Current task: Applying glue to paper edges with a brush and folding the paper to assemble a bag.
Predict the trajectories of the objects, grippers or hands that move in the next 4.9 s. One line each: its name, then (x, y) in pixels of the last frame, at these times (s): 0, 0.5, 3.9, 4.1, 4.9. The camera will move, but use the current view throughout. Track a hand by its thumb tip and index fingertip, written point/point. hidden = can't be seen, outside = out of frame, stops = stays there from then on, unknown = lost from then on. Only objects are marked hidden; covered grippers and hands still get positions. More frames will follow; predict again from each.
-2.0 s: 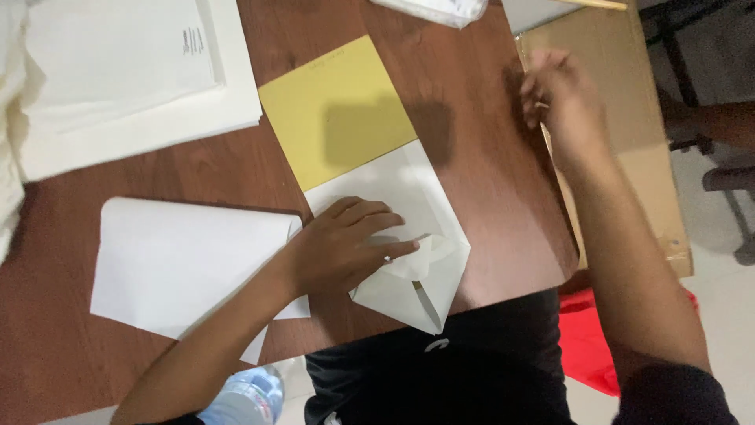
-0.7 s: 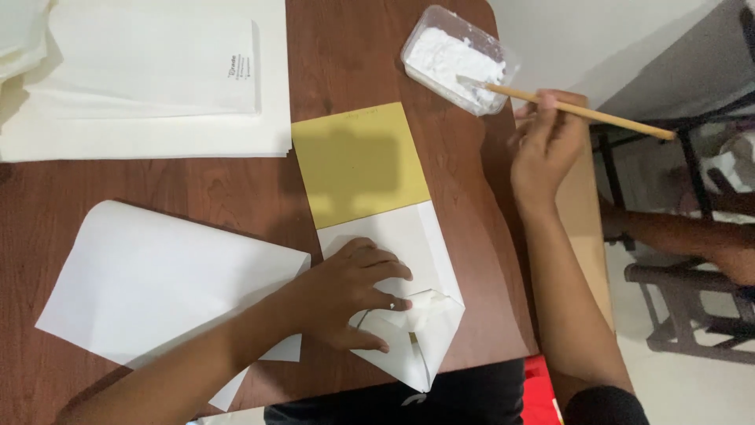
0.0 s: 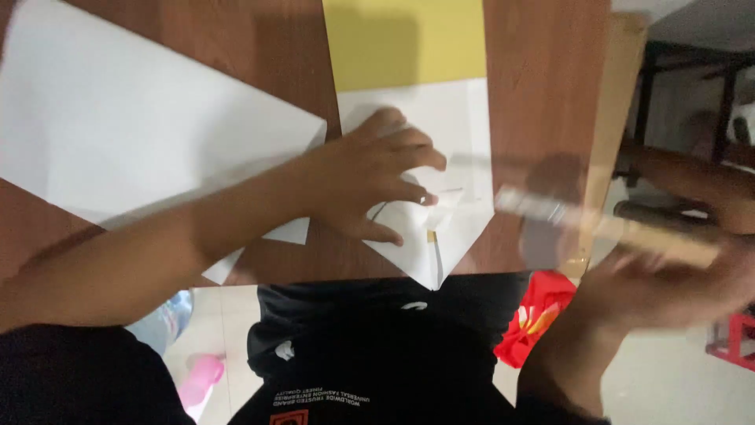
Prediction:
wooden-handled glue brush: (613, 228) (523, 356) (565, 365) (591, 339) outside
white folded paper bag: (419, 171) (414, 171) (425, 170) (429, 173) (418, 188)
left hand: (402, 249)/(429, 209) (393, 246)/(420, 206) (408, 246)/(433, 208) (412, 246)/(433, 209) (406, 272)/(442, 225)
right hand: (732, 262)/(709, 272) (538, 355)/(540, 357) (587, 384)/(565, 369) (633, 357)/(634, 368) outside

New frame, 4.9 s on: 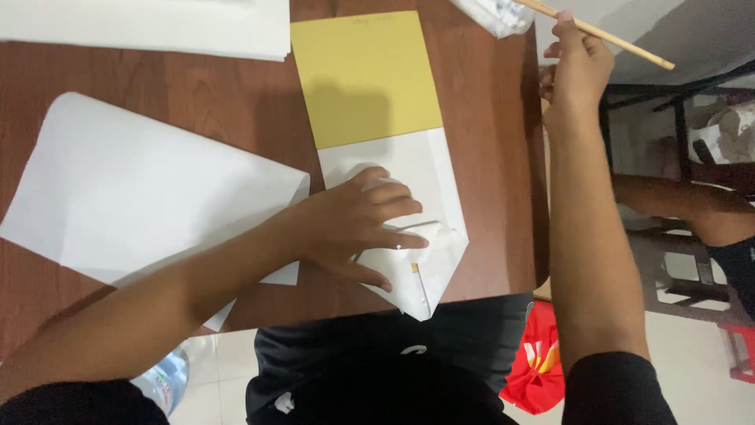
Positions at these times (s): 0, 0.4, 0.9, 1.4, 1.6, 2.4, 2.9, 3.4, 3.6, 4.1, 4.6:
wooden-handled glue brush: (576, 22) (636, 66) stops
white folded paper bag: (395, 215) (395, 216) (399, 210) (401, 212) (400, 213) (401, 204) (398, 197) (398, 197) (398, 197) (396, 195) (400, 202)
left hand: (392, 292)/(421, 246) (390, 304)/(415, 250) (397, 298)/(418, 249) (412, 254)/(421, 248) (414, 252)/(423, 249) (402, 269)/(416, 250) (399, 268)/(420, 235) (414, 257)/(423, 224) (411, 259)/(425, 218) (414, 254)/(419, 241) (421, 313)/(410, 275)
right hand: (571, 14)/(557, 36) (551, 72)/(550, 97) (454, 297)/(442, 307) (449, 301)/(445, 303) (448, 300)/(447, 306) (434, 261)/(447, 262) (427, 252)/(439, 257) (423, 244)/(452, 216) (425, 250)/(453, 208) (435, 252)/(445, 237) (444, 289)/(448, 282)

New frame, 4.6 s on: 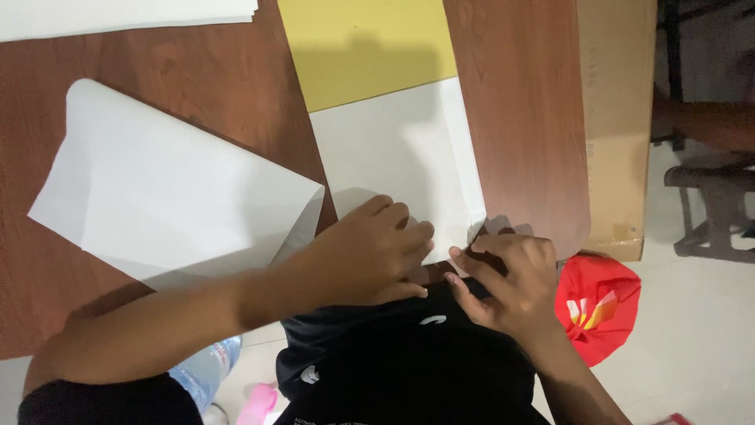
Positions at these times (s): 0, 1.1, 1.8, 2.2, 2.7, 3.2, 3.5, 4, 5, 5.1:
white folded paper bag: (398, 175) (456, 266) (468, 289) (457, 285) outside (591, 262) (498, 302) (355, 311) (168, 340) (141, 320)
yellow cardboard template: (372, 61) (372, 61) (378, 93) (263, 48) (349, 140) stops
left hand: (428, 296)/(415, 254) (432, 222)/(436, 222) outside outside outside (490, 362)/(463, 296) (427, 362)/(429, 347) (342, 395)/(349, 369) (108, 407)/outside (30, 396)/(95, 408)
right hand: (451, 269)/(456, 261) (442, 307)/(444, 322) (462, 337)/(455, 314) (492, 329)/(493, 317) (609, 315)/(596, 312) (489, 302)/(487, 307) (469, 276)/(472, 258) (421, 307)/(443, 285) (327, 310)/(330, 296) (333, 288)/(335, 290)

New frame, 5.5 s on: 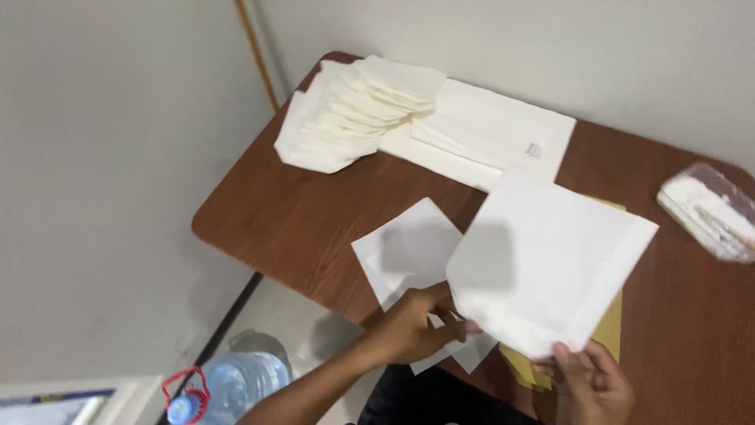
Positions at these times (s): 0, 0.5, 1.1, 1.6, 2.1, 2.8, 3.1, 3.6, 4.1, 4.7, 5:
white folded paper bag: (545, 260) (425, 98) (433, 111) stops
yellow cardboard template: (608, 321) (608, 321) (608, 321) (608, 321) (608, 321) (602, 291) (615, 298) (595, 297) (726, 295) (626, 296) (613, 294)
white paper sheet: (410, 260) (410, 260) (410, 260) (450, 281) (274, 318) (588, 352) (525, 370) (424, 300) (467, 314) (518, 296) (520, 314)
left hand: (467, 321)/(475, 304) (395, 105)/(399, 115) (437, 233)/(412, 200) (475, 190)/(462, 180) (189, 272)/(177, 268) outside (499, 277)/(498, 213) (432, 237)/(428, 213) (461, 312)/(482, 273) (539, 307)/(555, 263) (507, 313)/(501, 266)
right hand: (558, 348)/(564, 334) (691, 296)/(675, 287) (651, 272)/(640, 271) (622, 275)/(635, 298) (640, 269)/(638, 281) (628, 279)/(646, 297) (610, 278)/(648, 265) (597, 280)/(660, 250) outside (690, 275)/(697, 265) (689, 280)/(696, 266)

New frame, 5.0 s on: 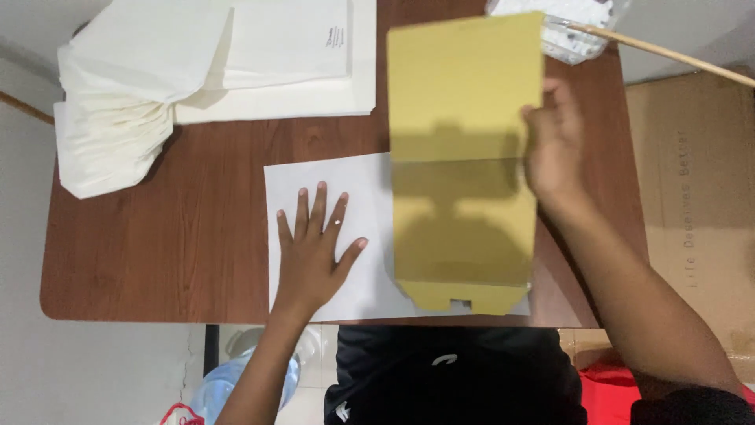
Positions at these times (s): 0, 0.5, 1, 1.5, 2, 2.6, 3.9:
yellow cardboard template: (464, 165) (533, 153) (555, 133) (477, 183) (463, 163) (443, 163) (443, 163)
white paper sheet: (372, 238) (391, 228) (386, 230) (370, 241) stops
left hand: (366, 241)/(344, 194) (391, 242)/(363, 192) (427, 276)/(452, 244) (406, 259)/(405, 213) (363, 254)/(349, 213) (362, 251)/(347, 212) (329, 263)/(309, 239)
right hand: (532, 110)/(535, 89) (584, 84)/(586, 59) (625, 60)/(622, 21) (514, 113)/(507, 98) (517, 102)/(519, 90) (454, 212)/(451, 178) (465, 297)/(459, 246)

